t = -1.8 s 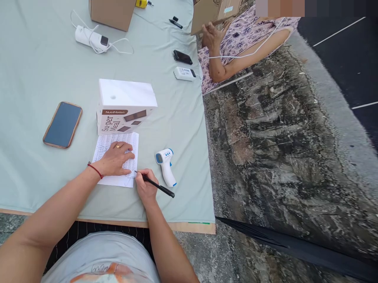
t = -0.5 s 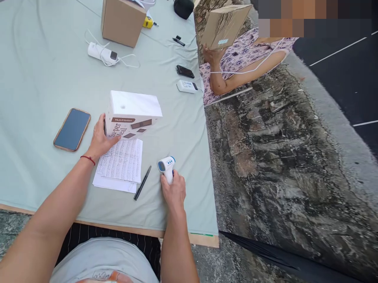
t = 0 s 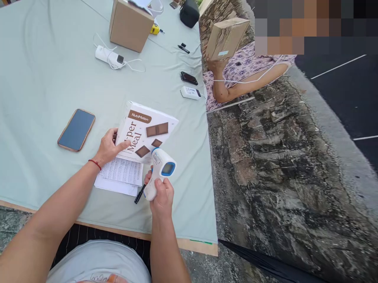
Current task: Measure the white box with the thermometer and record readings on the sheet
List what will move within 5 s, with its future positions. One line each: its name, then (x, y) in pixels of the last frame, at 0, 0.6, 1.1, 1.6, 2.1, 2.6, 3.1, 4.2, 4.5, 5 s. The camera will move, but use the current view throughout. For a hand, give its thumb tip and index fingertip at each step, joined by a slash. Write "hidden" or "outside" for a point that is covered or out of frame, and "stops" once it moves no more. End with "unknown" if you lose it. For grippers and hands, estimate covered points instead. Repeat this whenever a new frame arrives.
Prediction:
white Super Meal box: (146, 134) (146, 135) (145, 135) (145, 135) (144, 134) (134, 115) stops
white and blue infrared thermometer: (159, 171) (150, 167) (149, 167) (153, 170) (179, 180) (170, 175) (172, 179) stops
black pen: (141, 192) (141, 192) (141, 192) (141, 192) (141, 192) (141, 192) (147, 187) (166, 196) (162, 195) (160, 194)
left hand: (131, 141)/(122, 131) (133, 143)/(124, 136) (133, 143)/(124, 136) (134, 145)/(124, 134) (131, 144)/(123, 133) (122, 134)/(111, 114) (125, 141)/(118, 124) (133, 179)/(137, 173) stops
right hand: (156, 177)/(149, 172) (146, 173)/(141, 171) (146, 173)/(141, 171) (149, 176)/(144, 174) (171, 183)/(166, 182) (163, 179)/(172, 176) (145, 179)/(148, 175) (144, 184)/(143, 185) (142, 183)/(141, 185) (141, 183)/(140, 185)

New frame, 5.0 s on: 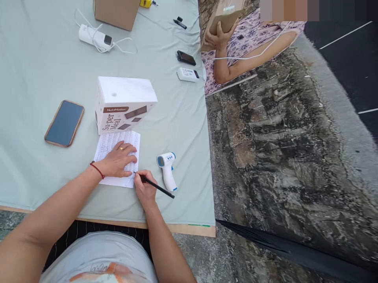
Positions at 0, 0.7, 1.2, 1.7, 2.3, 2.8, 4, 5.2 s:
white Super Meal box: (125, 105) (125, 105) (125, 105) (125, 105) (125, 105) (124, 105) (138, 124) (135, 123)
white and blue infrared thermometer: (167, 169) (167, 169) (167, 169) (167, 169) (167, 169) (166, 164) (143, 159) (185, 170)
black pen: (155, 185) (157, 186) (156, 185) (156, 185) (144, 177) (142, 172) stops
left hand: (129, 171)/(132, 165) (129, 171)/(132, 165) (129, 171)/(132, 164) (129, 171)/(132, 165) (122, 141)/(118, 133) (115, 129)/(100, 107) (126, 138)/(115, 127) (127, 138)/(117, 124)
right hand: (137, 175)/(136, 177) (138, 175)/(137, 177) (138, 175)/(137, 177) (139, 175)/(138, 177) (153, 169)/(146, 160) (160, 173)/(169, 167) (142, 164)/(136, 161) (173, 174)/(166, 174)

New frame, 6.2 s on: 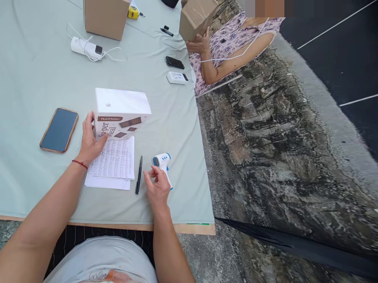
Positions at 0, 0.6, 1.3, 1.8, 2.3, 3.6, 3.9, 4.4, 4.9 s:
black pen: (139, 175) (148, 173) (158, 186) (155, 188) (153, 188) (154, 187) (159, 189) (139, 177) (139, 177)
left hand: (111, 133)/(97, 112) (128, 161)/(134, 160) (126, 176)/(131, 167) (127, 176)/(130, 169) (127, 176)/(130, 169) (127, 175)/(130, 170) (126, 175)/(130, 169) (122, 152)/(121, 141) (115, 139)/(98, 114)
right hand: (147, 171)/(150, 167) (150, 172)/(149, 164) (139, 177)/(139, 177) (136, 178)/(136, 181) (135, 178)/(136, 181) (136, 178)/(137, 181) (141, 174)/(140, 177) (149, 173)/(144, 163) (159, 173)/(166, 169)

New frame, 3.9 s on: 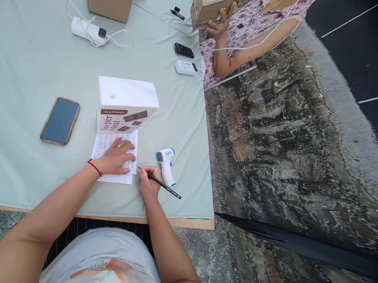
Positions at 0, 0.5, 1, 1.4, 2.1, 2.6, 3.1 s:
white Super Meal box: (127, 105) (127, 105) (129, 106) (133, 115) (139, 122) stops
white and blue infrared thermometer: (166, 164) (166, 164) (165, 161) (158, 161) (144, 159) (143, 159) (166, 164)
black pen: (161, 183) (140, 171) stops
left hand: (128, 169)/(131, 163) (125, 146)/(123, 134) (116, 131)/(100, 105) (121, 131)/(110, 121) (125, 135)/(116, 124) stops
right hand: (142, 169)/(142, 172) (151, 167)/(146, 157) (160, 167)/(168, 163) (160, 169)/(150, 162) (146, 164)/(137, 160) (144, 165)/(136, 162) (163, 169)/(158, 168)

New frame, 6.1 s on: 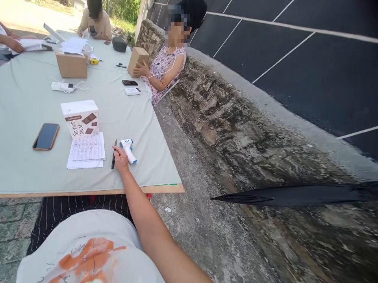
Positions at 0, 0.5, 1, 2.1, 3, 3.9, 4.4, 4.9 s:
black pen: (114, 154) (115, 154) (120, 158) (119, 162) (119, 162) (121, 162) (114, 162) (110, 162)
right hand: (113, 151)/(109, 147) (109, 152)/(113, 147) (113, 153)/(112, 149) (107, 161)/(107, 163) (107, 162)/(108, 164) (109, 161)/(110, 163) (117, 157)/(109, 152) (115, 157)/(108, 156)

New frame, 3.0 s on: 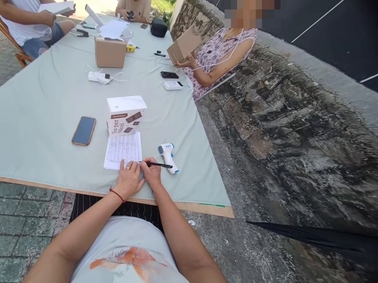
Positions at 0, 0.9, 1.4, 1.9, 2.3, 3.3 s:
white Super Meal box: (126, 115) (126, 115) (126, 115) (123, 116) (121, 117) (122, 123)
black pen: (157, 164) (160, 164) (148, 162) (143, 161) (151, 161) (156, 163)
left hand: (144, 178)/(142, 166) (144, 178)/(141, 166) (132, 161)/(128, 150) unknown
right hand: (143, 162)/(143, 164) (145, 161)/(145, 163) (152, 157)/(144, 150) (150, 157)/(141, 154) (155, 162)/(153, 164) (144, 161)/(144, 162)

